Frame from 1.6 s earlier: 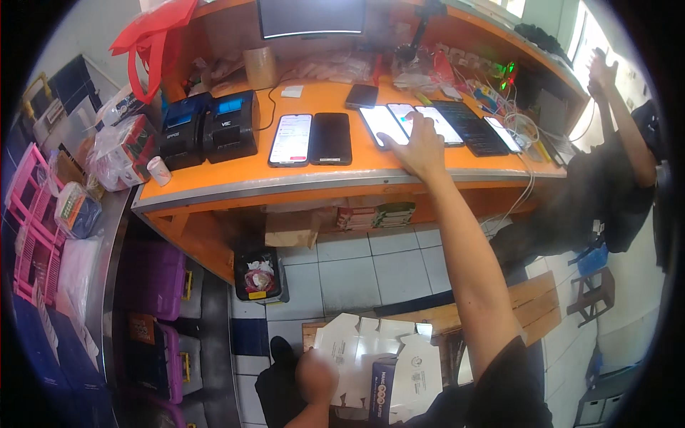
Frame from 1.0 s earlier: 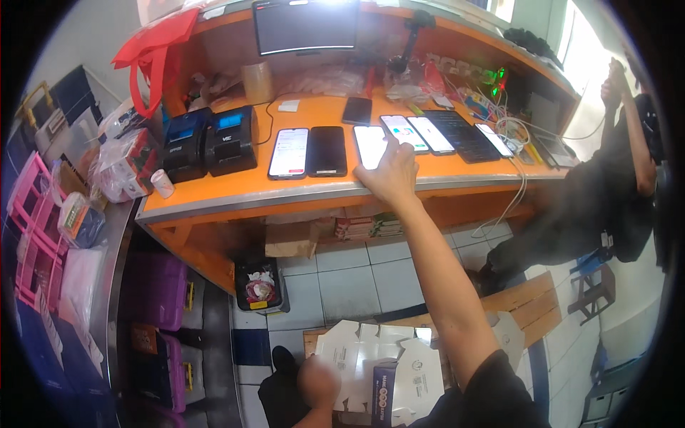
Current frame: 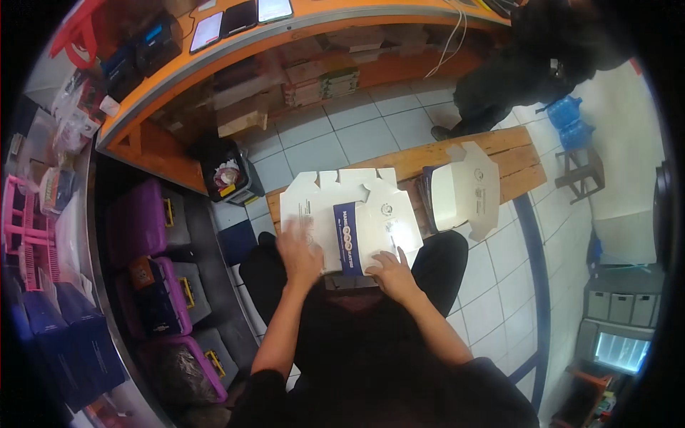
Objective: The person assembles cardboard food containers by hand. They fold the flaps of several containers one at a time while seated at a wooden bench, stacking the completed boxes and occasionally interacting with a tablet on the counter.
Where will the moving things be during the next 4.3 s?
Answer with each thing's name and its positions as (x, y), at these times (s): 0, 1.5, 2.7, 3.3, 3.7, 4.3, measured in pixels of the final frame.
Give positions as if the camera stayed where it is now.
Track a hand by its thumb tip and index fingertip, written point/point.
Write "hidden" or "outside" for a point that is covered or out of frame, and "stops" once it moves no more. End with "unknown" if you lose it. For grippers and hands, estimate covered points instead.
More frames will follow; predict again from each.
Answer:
blue and white cardboard food box: (359, 230) (365, 235) (379, 239) (483, 203) (462, 196) (462, 196)
blue and white cardboard food box: (321, 187) (321, 187) (321, 187) (321, 187) (321, 187) (332, 229)
left hand: (314, 247)/(308, 225) (342, 273)/(332, 271) (373, 287)/(370, 281) (381, 287)/(376, 271) (341, 286)/(336, 276) (350, 293)/(348, 285)
right hand: (375, 279)/(368, 271) (363, 275)/(364, 271) (384, 265)/(392, 245) (485, 230)/(485, 232) (427, 256)/(432, 250) (369, 261)/(371, 253)

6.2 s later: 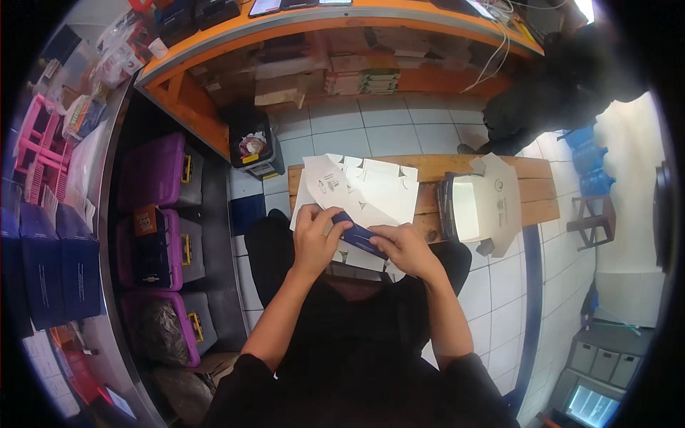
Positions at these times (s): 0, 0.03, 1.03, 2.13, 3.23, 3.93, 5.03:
blue and white cardboard food box: (348, 212) (347, 212) (420, 218) (419, 238) (374, 244) (389, 220) (489, 205)
left hand: (345, 224)/(342, 211) (345, 224)/(342, 212) (375, 272)/(373, 238) (359, 285)/(362, 242) (347, 282)/(341, 276) (360, 275)/(353, 271) (333, 272)/(330, 257)
right hand: (375, 241)/(370, 232) (374, 242)/(370, 232) (401, 219)/(382, 208) (384, 256)/(372, 228) (360, 285)/(367, 285) (396, 272)/(398, 272) (438, 249)/(435, 223)

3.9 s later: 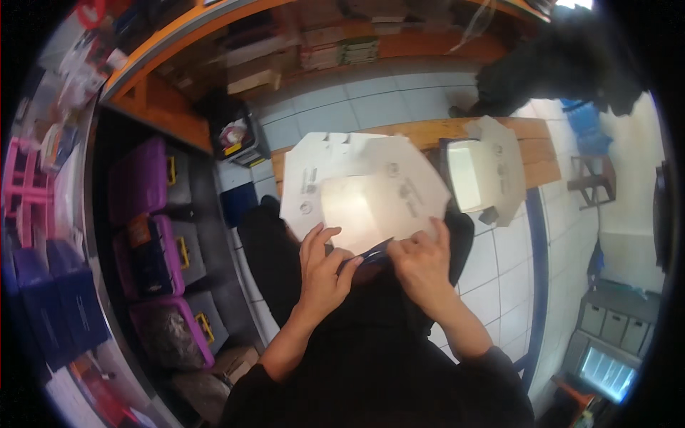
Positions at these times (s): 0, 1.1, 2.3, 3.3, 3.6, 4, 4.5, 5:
blue and white cardboard food box: (377, 203) (490, 172) stops
blue and white cardboard food box: (321, 166) (321, 166) (354, 212) (382, 241) (376, 243) (380, 274) (369, 253) (370, 248)
left hand: (356, 261)/(348, 258) (327, 262)/(321, 246) (347, 241)/(352, 232) (365, 258)/(362, 230) (364, 275)/(332, 217) (370, 312)/(352, 226) (335, 257)/(343, 245) (333, 278)/(330, 269)
right hand: (394, 254)/(396, 253) (438, 221)/(431, 194) (370, 247)/(366, 238) (373, 247)/(365, 236) (368, 242)/(358, 234) (398, 256)/(377, 248) (373, 305)/(355, 279) (370, 277)/(378, 282)

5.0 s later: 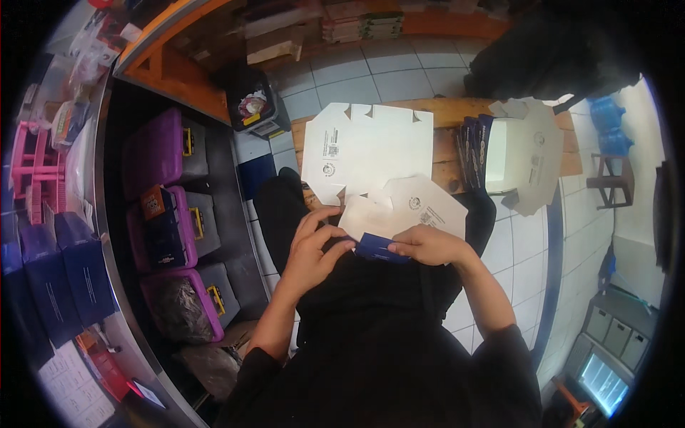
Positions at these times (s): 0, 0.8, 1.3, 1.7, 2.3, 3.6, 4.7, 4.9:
blue and white cardboard food box: (396, 219) (385, 208) (420, 181) (537, 179) (529, 160) stops
blue and white cardboard food box: (367, 150) (367, 150) (367, 150) (367, 150) (367, 150) (365, 151) (352, 152) (367, 152)
left hand: (352, 251)/(350, 241) (341, 228)/(334, 222) (390, 245)/(388, 239) (401, 245)/(398, 226) (359, 234)/(356, 221) (344, 200)/(339, 186) (351, 169)/(345, 163) (365, 180)/(363, 172)
right hand: (390, 253)/(398, 258) (425, 238)/(424, 234) (416, 242)/(414, 233) (500, 234)/(498, 221) (506, 208)/(502, 186) (394, 191)/(397, 190) (397, 172)/(400, 170) (391, 177)/(395, 174)

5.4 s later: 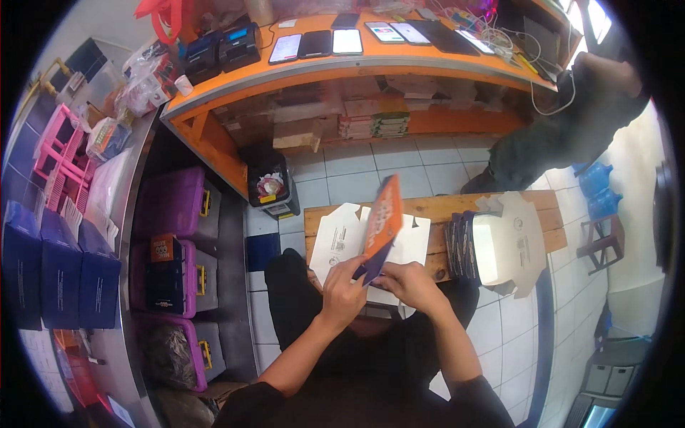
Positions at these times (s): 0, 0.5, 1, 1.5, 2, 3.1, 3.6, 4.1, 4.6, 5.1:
blue and white cardboard food box: (378, 241) (381, 250) (399, 270) (384, 293) (417, 288) (394, 288) (381, 279) (390, 265) (528, 237) (513, 246)
left hand: (367, 277)/(370, 269) (381, 320)/(384, 289) (371, 290)/(367, 271) (379, 344)/(358, 252) (380, 326)/(377, 267) (359, 316)/(356, 312) (338, 294)/(332, 291) (368, 311)/(364, 308) (376, 316)/(372, 303) (351, 305)/(353, 294)
right hand: (379, 282)/(378, 272) (416, 249)/(403, 239) (394, 279)/(380, 275) (396, 294)/(381, 287) (429, 273)/(407, 267) (380, 321)/(379, 318) (403, 318)/(403, 309) (393, 312)/(396, 310) (484, 278)/(481, 260) (494, 282)/(486, 264)

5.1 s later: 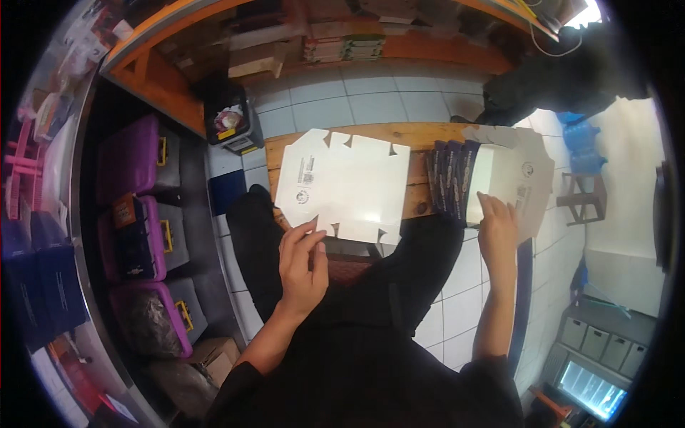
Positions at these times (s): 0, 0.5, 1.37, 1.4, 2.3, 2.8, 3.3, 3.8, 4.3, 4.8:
blue and white cardboard food box: (344, 186) (341, 182) (333, 179) (332, 179) (323, 191) (357, 195) (365, 199) (385, 211) (362, 241) (373, 228)
left hand: (322, 247)/(323, 234) (321, 259)/(323, 249) (308, 212)/(305, 209) (308, 212)/(305, 211) (314, 218)/(312, 204) (342, 230)/(348, 222) (367, 288)/(366, 249) (351, 238)/(344, 217) (359, 306)/(337, 204) (353, 285)/(331, 221)
right hand: (483, 221)/(474, 199) (359, 239)/(358, 224) (373, 213)/(367, 210) (374, 213)/(368, 209) (374, 225)/(370, 218) (359, 240)/(357, 232) (409, 195)/(389, 180) (381, 225)/(365, 208) (371, 249)/(350, 239) (386, 238)/(358, 221)

